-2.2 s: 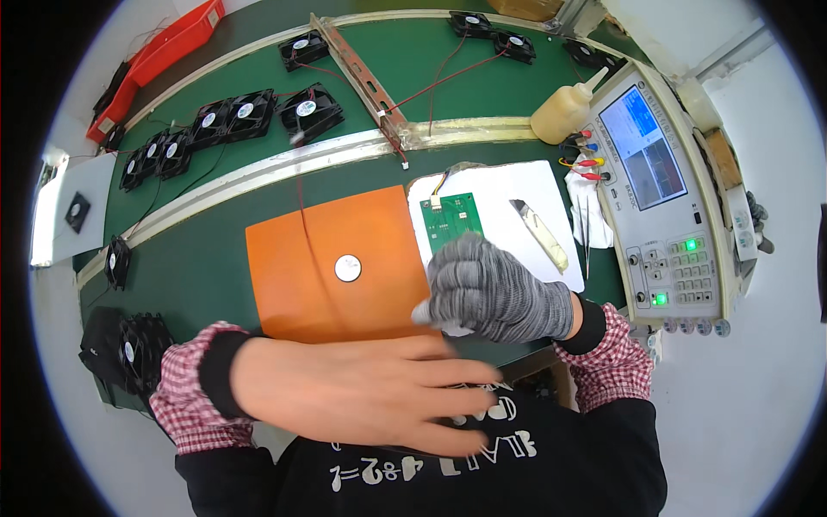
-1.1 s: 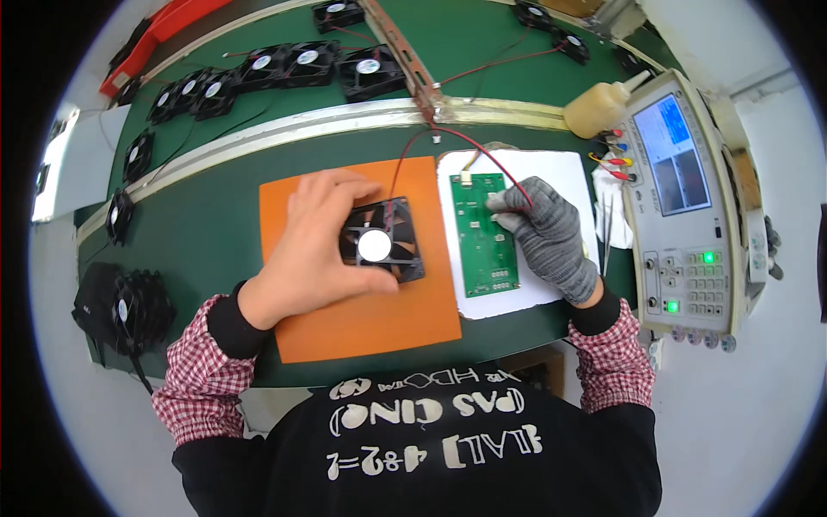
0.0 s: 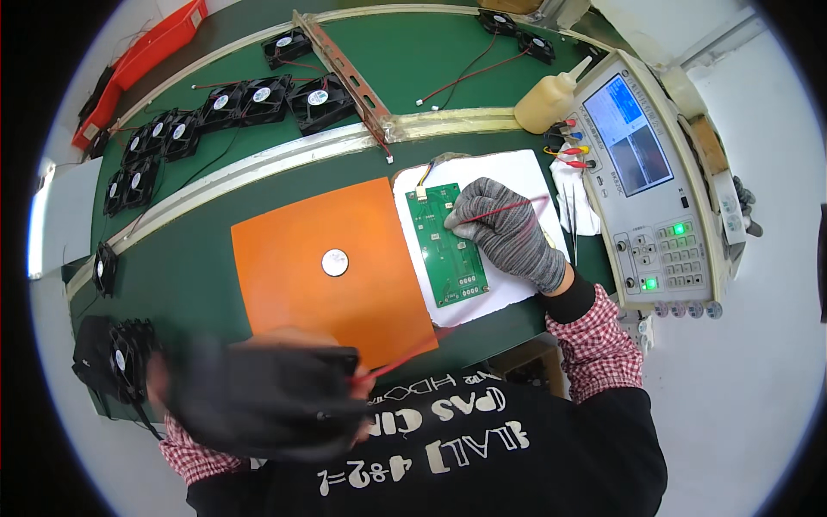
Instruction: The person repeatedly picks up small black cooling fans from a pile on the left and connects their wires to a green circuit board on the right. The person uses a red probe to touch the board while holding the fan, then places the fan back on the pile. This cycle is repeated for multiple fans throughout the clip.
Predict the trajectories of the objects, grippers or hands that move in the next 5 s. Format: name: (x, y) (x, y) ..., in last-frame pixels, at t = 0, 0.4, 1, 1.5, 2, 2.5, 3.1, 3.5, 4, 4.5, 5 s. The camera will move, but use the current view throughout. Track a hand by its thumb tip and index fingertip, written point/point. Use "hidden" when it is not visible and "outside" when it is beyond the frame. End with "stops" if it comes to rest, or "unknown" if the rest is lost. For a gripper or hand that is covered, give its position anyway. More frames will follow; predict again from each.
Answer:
black cooling fan: (265, 398) (316, 411) (470, 24) (470, 24) (470, 24) (470, 24) (470, 24) (470, 24) hidden hidden hidden
black cooling fan: (320, 103) (320, 103) (417, 218) (276, 224) (348, 267) (243, 386) (337, 273) (346, 282) (351, 290) (350, 289) (285, 387)
left hand: (270, 485)/(331, 405) (322, 387)/(253, 289) (407, 248)/(431, 176) (298, 260)/(253, 168) (371, 323)/(349, 217) (320, 436)/(344, 392) (351, 321)/(319, 192) (363, 335)/(336, 199) (357, 303)/(362, 240) (363, 331)/(364, 239) (290, 378)/(253, 332)
right hand: (456, 230)/(451, 222) (456, 231)/(454, 222) (461, 244)/(469, 198) (464, 220)/(458, 208) (455, 238)/(453, 219) (455, 237)/(462, 224) (459, 238)/(455, 222) (461, 235)/(458, 220) (463, 233)/(459, 221) stops

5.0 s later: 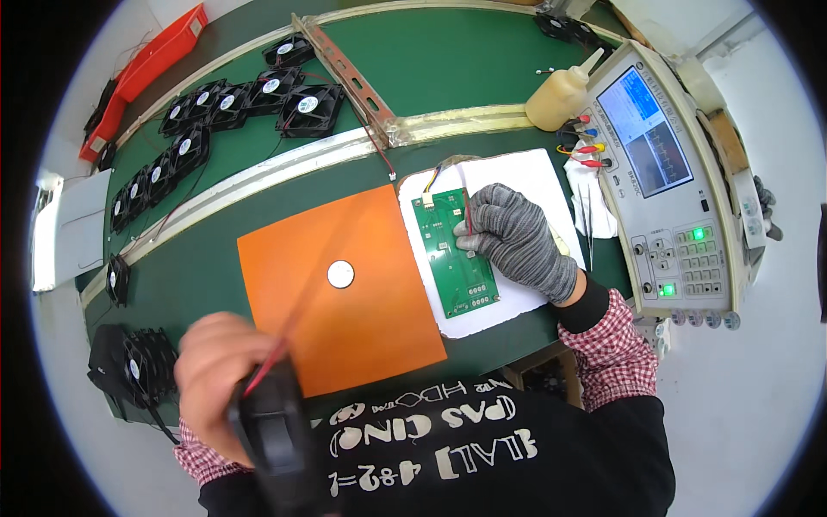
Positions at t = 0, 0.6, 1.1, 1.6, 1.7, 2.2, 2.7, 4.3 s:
black cooling fan: (278, 433) (434, 22) stops
black cooling fan: (310, 110) (337, 113) (215, 197) (349, 277) (354, 276) (238, 429) (439, 46) (472, 10)
black cooling fan: (274, 89) (274, 89) (274, 89) (274, 89) (274, 89) (274, 89) (274, 89) (355, 280)
left hand: (290, 409)/(248, 370) (329, 145)/(323, 137) (220, 258)/(220, 253) (356, 315)/(331, 235) (368, 320)/(341, 232) (305, 469)/(339, 428) (362, 114)/(339, 66) (371, 326)/(353, 230)
right hand: (460, 244)/(468, 234) (473, 223)/(482, 189) (478, 217)/(472, 207) (465, 241)/(465, 226) (465, 243)/(464, 229) (457, 247)/(466, 235) (476, 227)/(477, 214) (467, 239)/(446, 228)

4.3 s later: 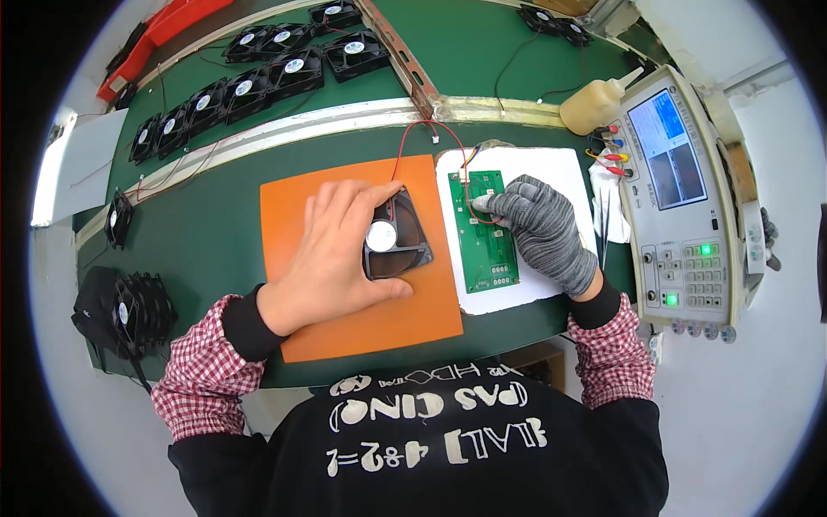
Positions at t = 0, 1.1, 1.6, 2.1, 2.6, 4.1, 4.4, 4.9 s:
black cooling fan: (392, 235) (497, 30) (584, 28) stops
black cooling fan: (355, 54) hidden (479, 343) (447, 361) (385, 222) (492, 55) (543, 17) (543, 17)
black cooling fan: (295, 72) (295, 72) (295, 72) (295, 72) (295, 72) hidden (371, 71) (291, 161)
left hand: (392, 289)/(396, 187) (418, 56)/outside (430, 374)/(487, 381) (393, 381)/(440, 383) (336, 235)/(386, 215) (461, 119)/outside (378, 97)/(375, 36) (283, 202)/(322, 171)
right hand: (498, 220)/(481, 205) (500, 210)/(504, 198) (477, 288)/(451, 253) (449, 304)/(413, 266) (495, 212)/(493, 201) (499, 214)/(498, 208) (508, 203)/(513, 177) (509, 225)/(500, 210)

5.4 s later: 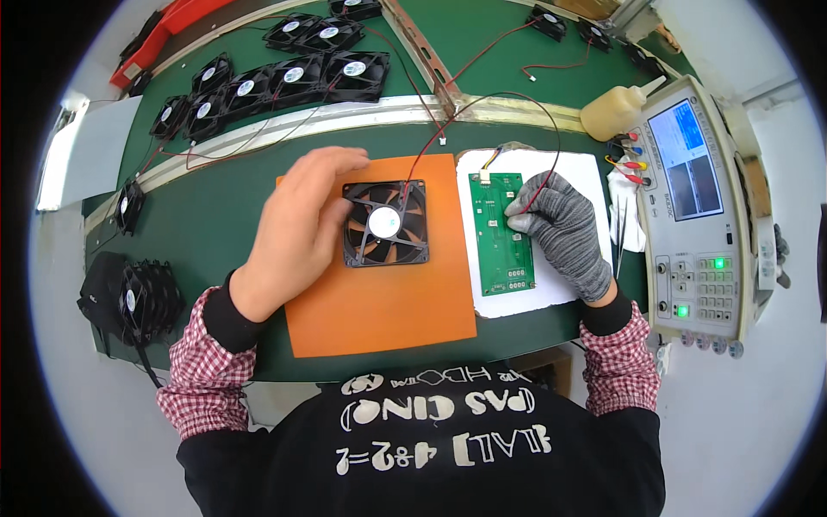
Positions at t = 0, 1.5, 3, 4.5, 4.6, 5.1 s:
black cooling fan: (385, 224) (579, 16) stops
black cooling fan: (355, 75) (387, 74) (397, 247) (600, 28) stops
black cooling fan: (296, 79) (296, 79) (296, 79) (494, 195) (291, 125) (391, 230)
left hand: (356, 228)/(369, 166) (390, 101)/(388, 43) (393, 285)/(408, 192) (510, 276)/(513, 146) (340, 140)/(223, 53) (388, 236)/(383, 182)
right hand: (514, 225)/(515, 213) (520, 208)/(530, 182) (505, 223)/(499, 210) (488, 338)/(468, 295) (500, 374)/(481, 356) (513, 218)/(504, 201)

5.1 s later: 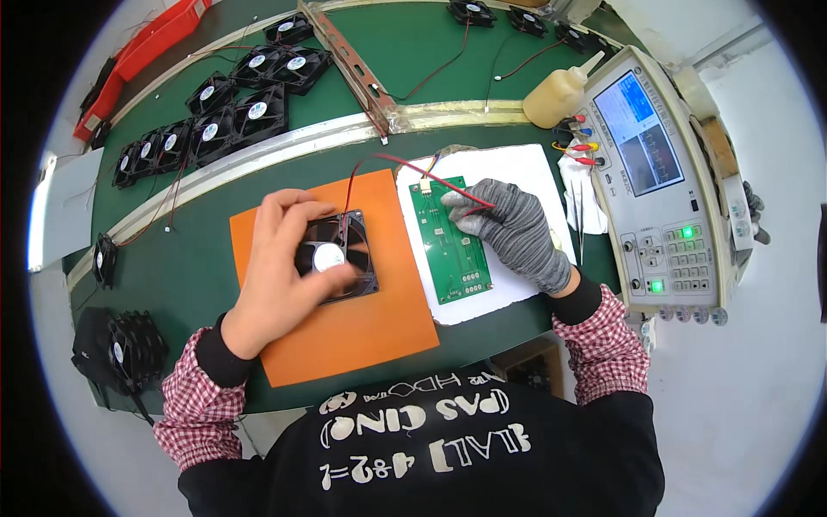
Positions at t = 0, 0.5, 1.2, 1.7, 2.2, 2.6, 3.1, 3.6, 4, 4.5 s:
black cooling fan: (336, 257) (333, 398) (341, 382) (454, 10) stops
black cooling fan: (260, 114) (260, 114) (260, 114) (217, 131) (182, 148) (342, 258) (344, 253) (284, 472) (221, 413) (416, 34)
left hand: (339, 261)/(326, 210) (339, 377)/(322, 344) (347, 367)/(263, 341) (277, 124)/(266, 111) (202, 223)/(200, 214) (339, 308)/(328, 258) (361, 302)/(347, 194) (297, 476)/(291, 420) (263, 406)/(242, 336) (371, 75)/(349, 15)
right hand: (462, 223)/(450, 208) (460, 226)/(451, 215) (459, 231)/(460, 221) (466, 221)/(472, 199) (483, 217)/(471, 200) (462, 228)/(464, 214) (460, 229)/(465, 220) (453, 234)/(456, 219) (454, 234)/(455, 219) (460, 222)/(468, 207)

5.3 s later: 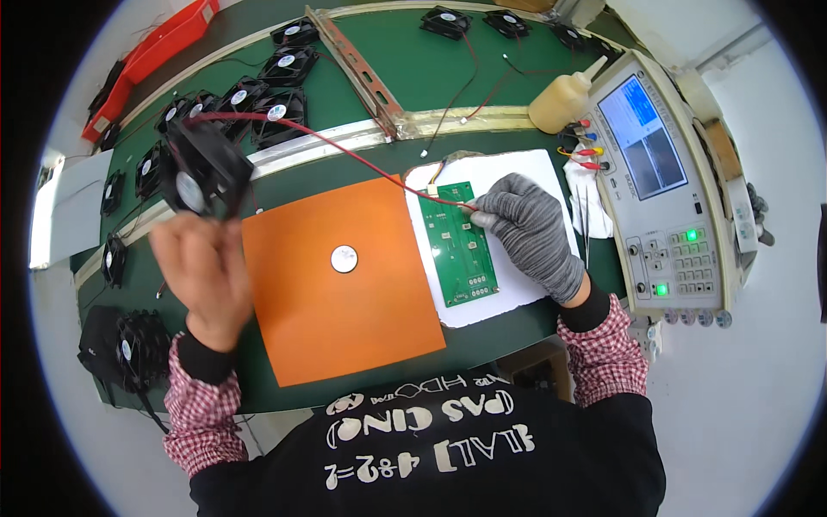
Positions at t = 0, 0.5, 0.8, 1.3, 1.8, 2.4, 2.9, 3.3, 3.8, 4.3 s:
black cooling fan: (204, 174) (353, 254) (348, 416) (204, 418) (445, 61) (471, 30) stops
black cooling fan: (279, 118) (279, 118) (279, 118) (279, 118) (318, 216) (363, 306) (354, 256) (360, 261) (249, 377) (450, 94)
left hand: (237, 228)/(229, 237) (369, 298)/(356, 202) (335, 405)/(309, 358) (129, 356)/(278, 390) (380, 106)/(350, 17) (332, 353)/(382, 346) (313, 253)/(345, 216) (370, 299)/(358, 211) (304, 437)/(341, 433) (406, 141)/(407, 48)
right hand: (477, 220)/(477, 211) (470, 232)/(458, 225) (465, 232)/(463, 224) (463, 234)/(462, 227) (471, 220)/(471, 213) (464, 287)/(438, 274) (465, 233)/(465, 220) (465, 237)/(466, 224) (463, 237)/(478, 227) (467, 233)/(472, 223)

